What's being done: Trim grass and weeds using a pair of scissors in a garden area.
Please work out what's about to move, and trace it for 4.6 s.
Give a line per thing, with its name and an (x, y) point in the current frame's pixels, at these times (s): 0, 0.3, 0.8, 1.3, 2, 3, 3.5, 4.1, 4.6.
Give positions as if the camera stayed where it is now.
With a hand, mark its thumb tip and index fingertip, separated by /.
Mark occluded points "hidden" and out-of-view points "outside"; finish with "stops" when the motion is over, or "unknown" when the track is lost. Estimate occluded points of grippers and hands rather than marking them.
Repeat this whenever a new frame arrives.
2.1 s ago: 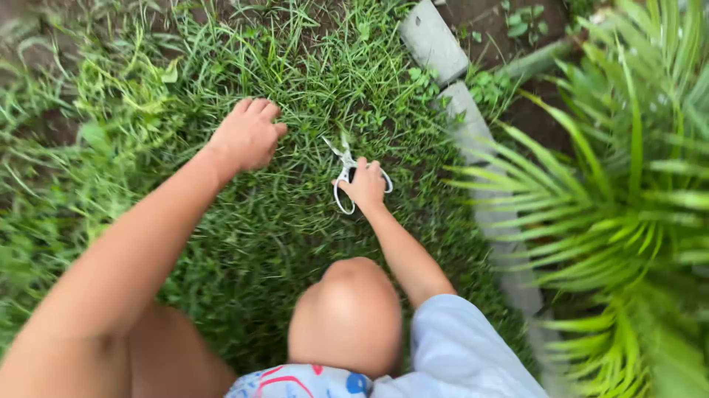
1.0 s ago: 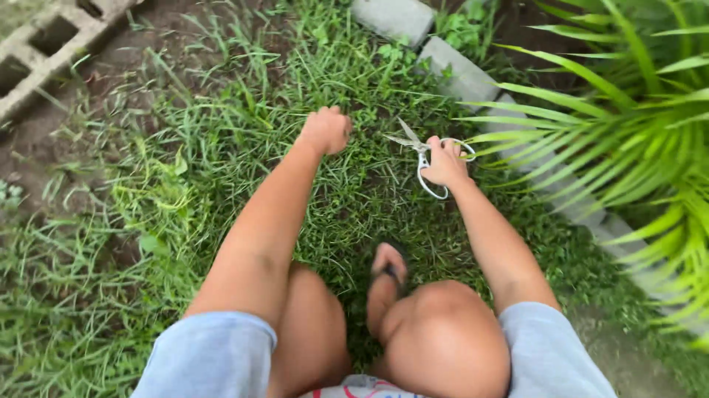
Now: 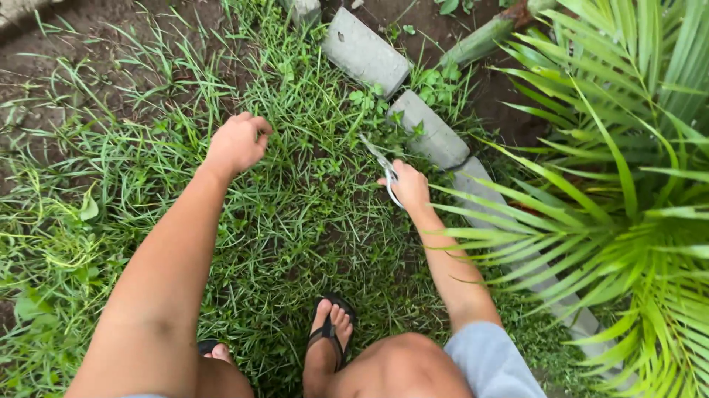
white-handled scissors: (389, 169) (377, 147) (354, 108) (357, 55) (327, 85) (350, 51) (460, 121) (446, 113) (449, 117)
gray concrete edging brick: (367, 53) (367, 53) (367, 53) (329, 43) (315, 63) (332, 46) (335, 58) stops
left hand: (263, 138)/(266, 133) (273, 135)/(277, 128) (247, 129)/(251, 122) (294, 127)/(298, 121) (290, 115)/(295, 110) (283, 114)/(287, 109) (316, 117)/(321, 110) (328, 118)/(333, 112) (336, 108)/(340, 102)
right hand: (377, 183)/(397, 172) (357, 161)/(387, 140) (351, 99)/(355, 100) (344, 70)/(362, 44) (336, 92)/(333, 75) (345, 71)/(362, 44) (447, 131)/(458, 109) (444, 122)/(446, 100) (440, 130)/(452, 103)

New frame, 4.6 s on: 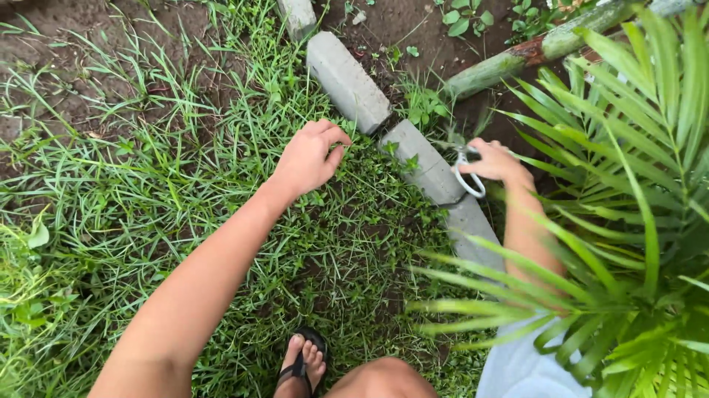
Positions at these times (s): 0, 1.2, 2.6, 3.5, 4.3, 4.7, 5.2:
white-handled scissors: (464, 158) (339, 195) (309, 138) (331, 164) (302, 190) (259, 179) (276, 209)
left hand: (341, 151)/(347, 144) (215, 174)/(221, 167) (173, 174)/(179, 167) (171, 165)/(176, 159) (151, 174)/(156, 166) (153, 179)/(159, 170) (153, 167)/(159, 160)
right hand: (454, 172)/(469, 142) (332, 213)/(351, 200) (289, 149)/(320, 139) (314, 178)/(342, 147) (284, 213)/(309, 180) (249, 202)/(269, 166) (261, 239)/(285, 199)

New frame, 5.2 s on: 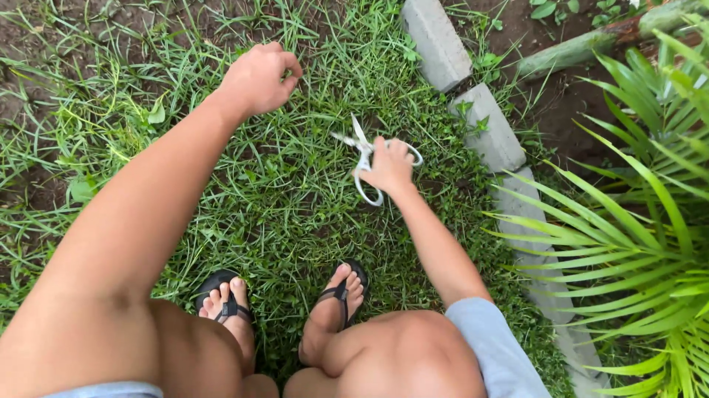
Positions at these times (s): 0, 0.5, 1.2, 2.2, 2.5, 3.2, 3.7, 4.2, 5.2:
white-handled scissors: (368, 153) (366, 141) (394, 146) (352, 162) (344, 164) (416, 181) (405, 164) (413, 139) (423, 139)
left hand: (292, 82)/(296, 78) (275, 83)/(278, 78) (265, 85)/(266, 78) (287, 90)/(288, 82) (300, 103)/(302, 94) (337, 150)/(340, 139) (332, 143)/(333, 133) (332, 140)/(333, 130) (336, 140)/(340, 130)
right hand: (349, 177)/(377, 146) (350, 152)/(374, 148) (375, 164)/(399, 137) (338, 191)/(358, 154) (335, 171)/(347, 168) (406, 201)/(426, 184) (386, 186)/(416, 164) (393, 158)/(423, 134) (414, 156)/(436, 138)

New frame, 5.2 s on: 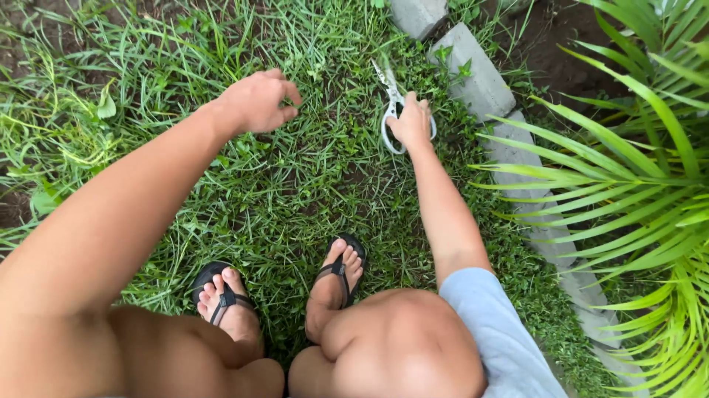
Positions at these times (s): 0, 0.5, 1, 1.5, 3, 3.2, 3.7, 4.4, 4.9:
white-handled scissors: (395, 102) (464, 151) (456, 123) (434, 111) (395, 149) (409, 186) (446, 182) (381, 177) (382, 179)
left hand: (294, 113)/(298, 101) (301, 109)/(302, 99) (299, 117)/(299, 104) (301, 118)/(303, 106) (314, 120)/(315, 110) (329, 126)/(333, 116) (329, 128)/(332, 118) (308, 122)/(310, 112) (300, 118)/(301, 107)
right hand: (387, 121)/(409, 99) (446, 163)/(473, 150) (441, 133)/(464, 120) (417, 129)/(445, 112) (401, 150)/(399, 146) (407, 193)/(418, 172) (428, 196)/(458, 182) (377, 204)/(391, 170) (378, 189)/(388, 172)

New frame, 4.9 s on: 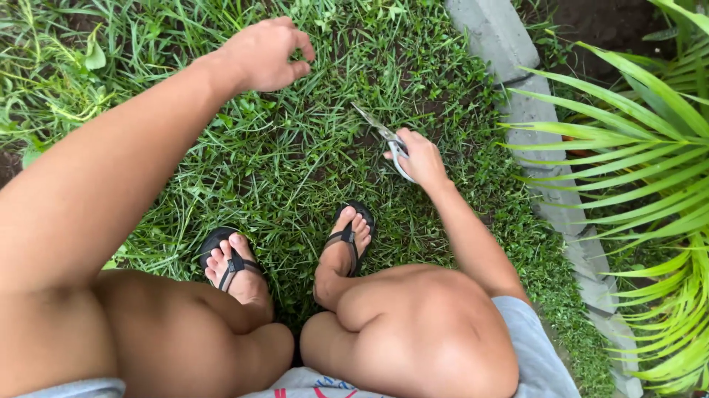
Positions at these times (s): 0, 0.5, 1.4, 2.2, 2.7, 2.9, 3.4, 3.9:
white-handled scissors: (393, 142) (354, 150) (279, 101) (259, 103) (215, 96) (280, 63) (303, 18) (249, 11)
left hand: (305, 69)/(307, 55) (299, 70)/(301, 58) (173, 36)/(171, 13) (148, 34)/(145, 14) (101, 30)/(95, 11) (135, 74)/(127, 36) outside (119, 75)/(116, 44)
right hand: (388, 152)/(400, 134) (358, 168)/(359, 139) (276, 125)/(290, 94) (255, 135)/(261, 97) (214, 122)/(221, 90) (287, 102)/(282, 49) (306, 55)/(313, 7) (269, 32)/(263, 11)

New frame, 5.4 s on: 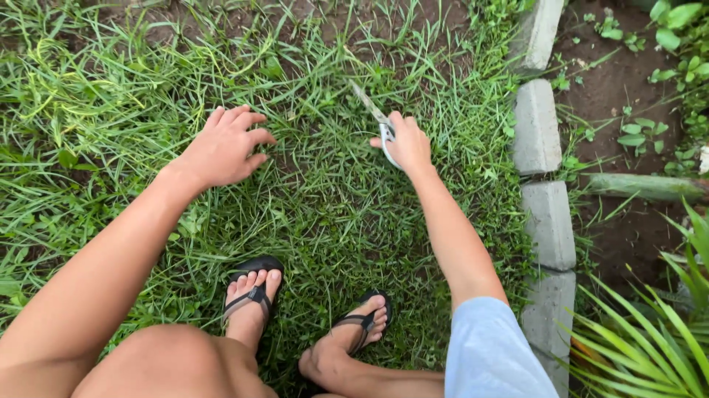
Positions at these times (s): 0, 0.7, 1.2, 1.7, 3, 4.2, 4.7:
white-handled scissors: (384, 124) (384, 116) (335, 120) (446, 168) (434, 138) (391, 92) (426, 105)
left hand: (263, 160)/(271, 141) (265, 159)/(272, 142) (286, 143)/(293, 122) (349, 138)/(357, 122) (357, 172)/(355, 154) (325, 170)/(320, 156) (329, 167)/(325, 153)
right hand: (366, 139)/(390, 128) (362, 127)/(387, 99) (332, 137)/(353, 116) (438, 195)/(462, 159) (417, 157)/(447, 126) (376, 118)/(403, 84) (410, 130)/(436, 96)

